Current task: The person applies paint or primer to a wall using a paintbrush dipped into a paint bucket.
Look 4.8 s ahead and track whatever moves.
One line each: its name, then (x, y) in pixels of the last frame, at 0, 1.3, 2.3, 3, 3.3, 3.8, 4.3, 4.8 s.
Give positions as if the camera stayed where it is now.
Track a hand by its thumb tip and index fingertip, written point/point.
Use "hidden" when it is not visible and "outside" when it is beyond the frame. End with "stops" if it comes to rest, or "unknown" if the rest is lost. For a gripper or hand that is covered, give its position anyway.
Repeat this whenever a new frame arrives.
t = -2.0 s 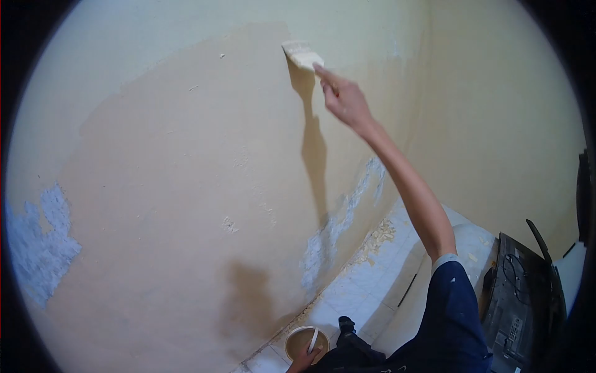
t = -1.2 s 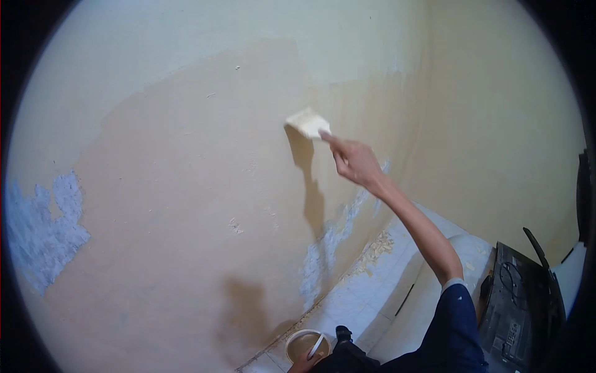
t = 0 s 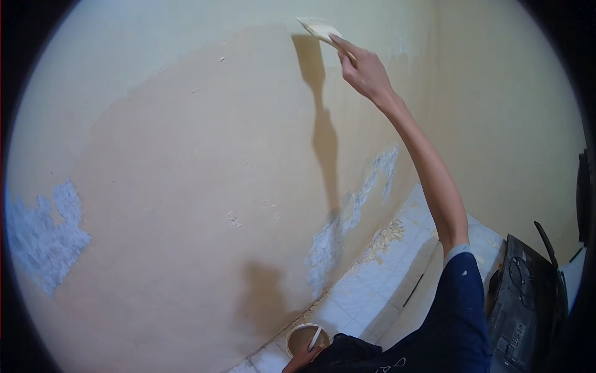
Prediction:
wide cream paintbrush: (326, 34) (332, 49) (334, 114) (329, 173) (345, 172) (321, 169) (325, 180) (319, 157)
small paint bucket with white handle: (308, 342) (330, 320) (336, 317) (336, 317) stops
left hand: (322, 346)/(317, 339) (345, 321)/(335, 317) (351, 319)/(342, 316) (350, 318)/(340, 314) (345, 316)/(334, 311) stops
right hand: (345, 59)/(333, 42) (354, 70)/(336, 52) (349, 134)/(338, 119) (342, 192)/(333, 173) (357, 185)/(356, 173) (330, 188)/(324, 168) (336, 184)/(329, 180) (327, 178)/(323, 158)

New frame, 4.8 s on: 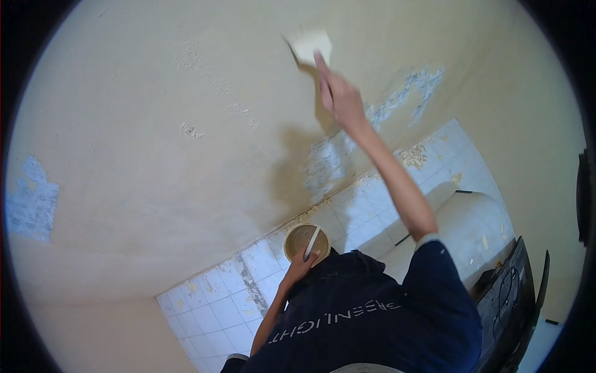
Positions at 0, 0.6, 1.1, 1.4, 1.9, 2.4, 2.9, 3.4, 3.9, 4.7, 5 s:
wide cream paintbrush: (315, 53) (323, 87) (344, 125) (319, 105) (368, 223) (387, 201) (328, 199) (301, 241) stops
small paint bucket with white handle: (306, 244) (310, 245) (312, 250) (314, 243) (292, 247) (295, 251) (299, 258) (300, 256) stops
left hand: (318, 254)/(310, 243) (320, 254)/(313, 244) (319, 257)/(313, 246) (321, 251)/(315, 242) (290, 246)/(287, 239) (291, 249)/(289, 244) (330, 288)/(323, 273) (339, 288)/(328, 265) (343, 287)/(330, 258) stops
right hand: (325, 82)/(319, 54) (331, 118)/(328, 93) (353, 150)/(353, 130) (326, 126)/(325, 105) (368, 233)/(373, 229) (387, 214)/(387, 210) (344, 214)/(341, 202) (310, 246)/(311, 241) stops

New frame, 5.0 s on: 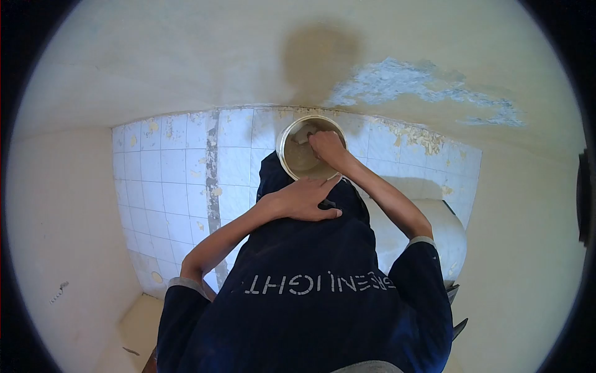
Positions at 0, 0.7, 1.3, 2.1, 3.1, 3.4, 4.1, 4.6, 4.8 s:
wide cream paintbrush: (304, 136) (334, 140) (432, 116) (477, 83) (470, 95) (475, 95) (475, 97) (473, 99) (487, 91)
small paint bucket with white handle: (313, 149) (306, 143) (332, 148) (358, 164) (363, 164) (363, 162) stops
left hand: (338, 213)/(338, 174) (331, 205)/(333, 164) (349, 182)/(341, 161) (365, 187)/(357, 175) (368, 183)/(361, 171) (368, 180)/(361, 168) stops
right hand: (317, 148)/(315, 145) (360, 159)/(355, 146) (425, 137)/(419, 130) (475, 96)/(462, 100) (468, 104)/(456, 105) (473, 106)/(461, 106) (462, 111)/(479, 106) (458, 114)/(474, 106) (471, 107)/(488, 101)

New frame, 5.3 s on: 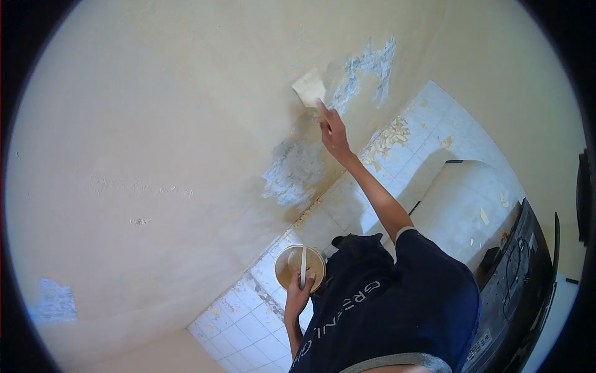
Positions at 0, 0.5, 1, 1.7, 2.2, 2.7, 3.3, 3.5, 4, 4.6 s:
wide cream paintbrush: (313, 94) (328, 136) (331, 161) (260, 168) (267, 257) (270, 256) (277, 251) (271, 254) (279, 256) (264, 259)
small paint bucket with white handle: (300, 269) (306, 266) (296, 258) (248, 265) (255, 263) (258, 270) (263, 268) (262, 268) (263, 274) (259, 272)
left hand: (313, 276)/(308, 270) (319, 272)/(315, 266) (308, 271)/(304, 262) (269, 274)/(266, 264) (290, 275)/(275, 256) (292, 279)/(282, 266) (297, 281)/(286, 264) (294, 280)/(285, 263) (296, 284)/(286, 271) (293, 284)/(280, 265)
right hand: (323, 120)/(320, 99) (338, 155)/(339, 137) (338, 177)/(336, 166) (276, 189)/(275, 177) (276, 251)/(275, 248) (279, 254)/(280, 254) (292, 246)/(279, 245) (288, 249)/(270, 246) (288, 251)/(282, 254) (279, 252)/(266, 251)

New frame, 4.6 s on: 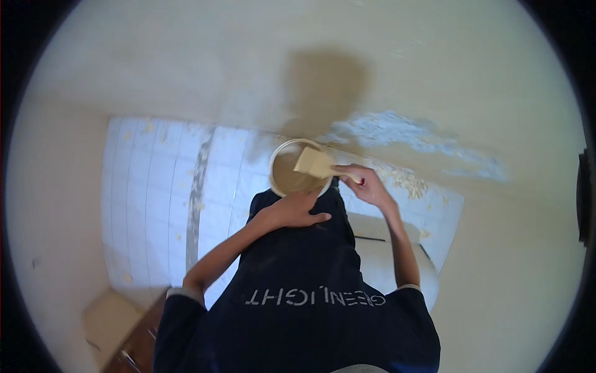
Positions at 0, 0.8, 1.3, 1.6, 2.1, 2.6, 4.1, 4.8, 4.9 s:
wide cream paintbrush: (321, 166) (404, 168) (434, 134) (428, 118) (429, 115) (401, 116) (450, 124) (462, 125) (444, 129)
small paint bucket with white handle: (301, 169) (332, 177) (336, 182) (345, 187) (356, 188) (360, 188) (356, 193) stops
left hand: (328, 219)/(325, 187) (336, 226)/(333, 195) (350, 221)/(339, 190) (360, 221)/(350, 192) (370, 223)/(358, 199) (375, 223)/(361, 198) (367, 225)/(357, 199) stops
right hand: (344, 178)/(335, 165) (402, 178)/(395, 180) (431, 147)/(419, 152) (428, 130)/(417, 135) (427, 129)/(417, 133) (401, 127)/(392, 131) (448, 135)/(433, 138) (445, 139)/(467, 131) (431, 141)/(450, 132)

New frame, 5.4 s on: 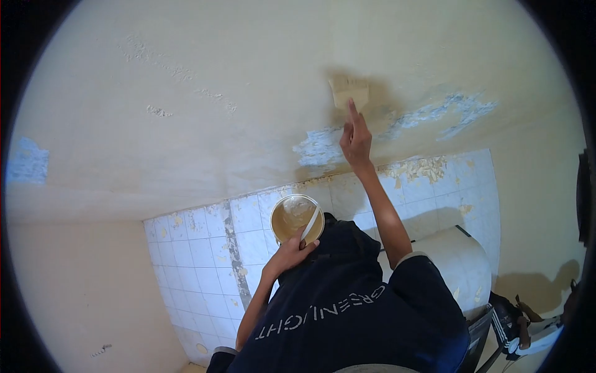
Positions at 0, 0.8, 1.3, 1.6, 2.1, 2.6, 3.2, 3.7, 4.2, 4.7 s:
wide cream paintbrush: (351, 99) (352, 114) (336, 163) (277, 199) (278, 223) (282, 225) (283, 221) (287, 220) (289, 222) (276, 220)
small paint bucket with white handle: (297, 220) (284, 221) (271, 227) (265, 228) (265, 233) (268, 230) (267, 231) (270, 232) (268, 231) (264, 227)
left hand: (317, 244)/(305, 225) (302, 244)/(293, 225) (289, 248)/(284, 228) (295, 252)/(289, 229) (296, 261)/(290, 234) (298, 262)/(292, 234) (298, 261)/(291, 232) (302, 263)/(297, 237) (300, 263)/(295, 241) (295, 258)/(287, 228)
right hand: (351, 120)/(353, 101) (353, 136)/(352, 119) (340, 178)/(345, 164) (292, 207)/(292, 195) (291, 225)/(288, 224) (292, 226)/(286, 227) (295, 223)/(288, 223) (290, 223)/(293, 222) (296, 221)/(296, 220) (288, 223)/(297, 222)

